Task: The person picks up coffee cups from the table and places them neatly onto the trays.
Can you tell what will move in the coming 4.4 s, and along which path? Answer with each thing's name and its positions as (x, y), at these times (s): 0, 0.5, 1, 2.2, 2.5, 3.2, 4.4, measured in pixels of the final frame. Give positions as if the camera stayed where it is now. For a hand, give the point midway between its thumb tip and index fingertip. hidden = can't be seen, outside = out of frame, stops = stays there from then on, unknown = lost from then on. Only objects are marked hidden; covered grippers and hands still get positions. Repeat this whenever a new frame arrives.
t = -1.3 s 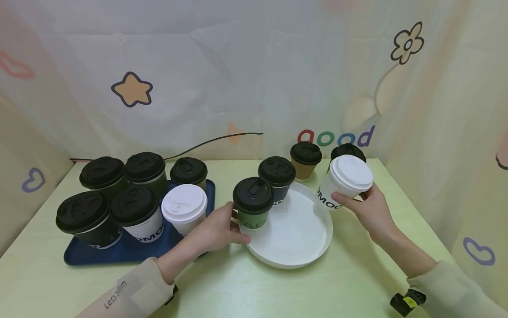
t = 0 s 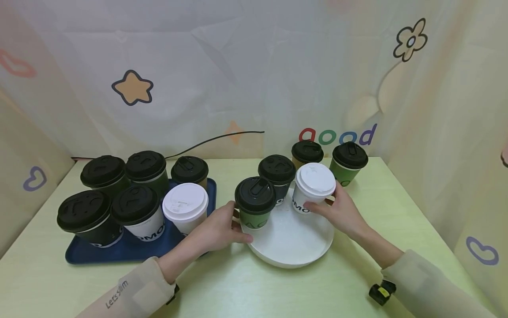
white coffee cup with white lid: (313, 187) (313, 187) (310, 186) (290, 178) (284, 178) (279, 177) (279, 177)
green coffee cup with black lid: (256, 203) (256, 203) (256, 206) (270, 226) (276, 231) (283, 234) (283, 234)
black coffee cup with black lid: (276, 179) (276, 179) (274, 180) (258, 192) (256, 196) (256, 202) (256, 202)
right hand: (311, 188) (329, 206) (326, 211) (318, 194) (313, 193) (326, 185) (345, 165)

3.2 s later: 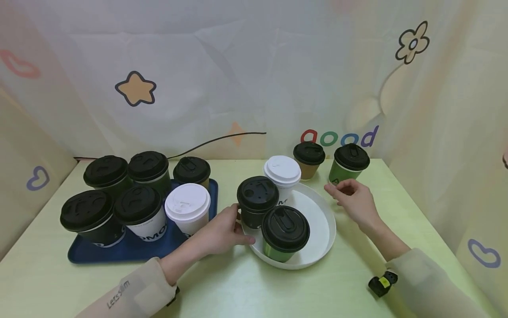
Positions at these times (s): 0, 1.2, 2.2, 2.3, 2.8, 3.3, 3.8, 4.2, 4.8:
green coffee cup with black lid: (348, 165) (348, 166) (349, 167) (349, 167) (334, 173) (317, 191) stops
right hand: (327, 186) (347, 166) (342, 168) (342, 168) (329, 175) (316, 190) (313, 191) (320, 192) (328, 174)

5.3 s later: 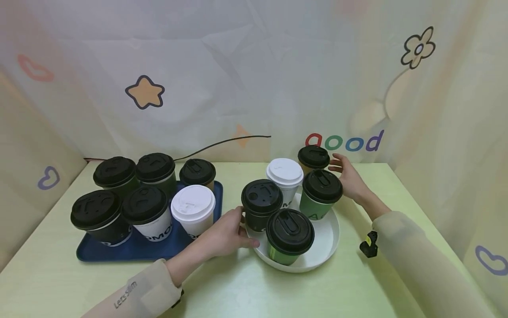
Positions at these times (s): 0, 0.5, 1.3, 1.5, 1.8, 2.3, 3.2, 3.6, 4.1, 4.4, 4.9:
brown coffee cup with black lid: (313, 162) (313, 162) (330, 164) (339, 168) (353, 177) (363, 191) (351, 225) (337, 227) (331, 227) (330, 228) (329, 231)
right hand: (326, 165) (320, 157) (332, 160) (339, 164) (350, 170) (362, 185) (352, 216) (336, 219) (328, 220) (327, 221) (336, 225)

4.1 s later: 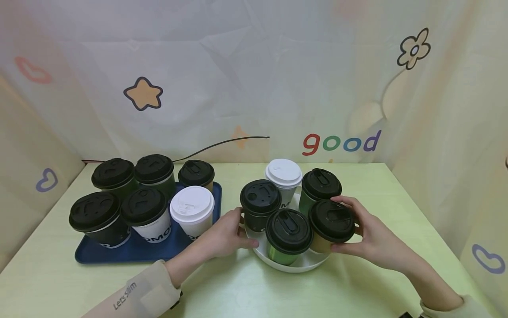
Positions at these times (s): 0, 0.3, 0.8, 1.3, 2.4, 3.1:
white coffee cup with white lid: (283, 182) (283, 182) (283, 182) (285, 182) (313, 177) (324, 176)
green coffee cup with black lid: (319, 192) (319, 192) (319, 192) (321, 193) (349, 190) (360, 189)
brown coffee cup with black lid: (329, 226) (328, 228) (327, 230) (326, 230) (354, 227) (365, 225)
round white tray: (293, 228) (293, 228) (293, 228) (292, 228) (320, 224) (330, 220)
green coffee cup with black lid: (288, 238) (288, 238) (288, 238) (285, 236) (314, 229) (326, 226)
black coffee cup with black lid: (260, 205) (260, 205) (260, 205) (260, 203) (290, 197) (302, 195)
left hand: (257, 222) (257, 223) (257, 222) (256, 222) (283, 218) (295, 220)
right hand: (327, 220) (325, 221) (334, 224) (333, 221) (355, 219) (365, 219)

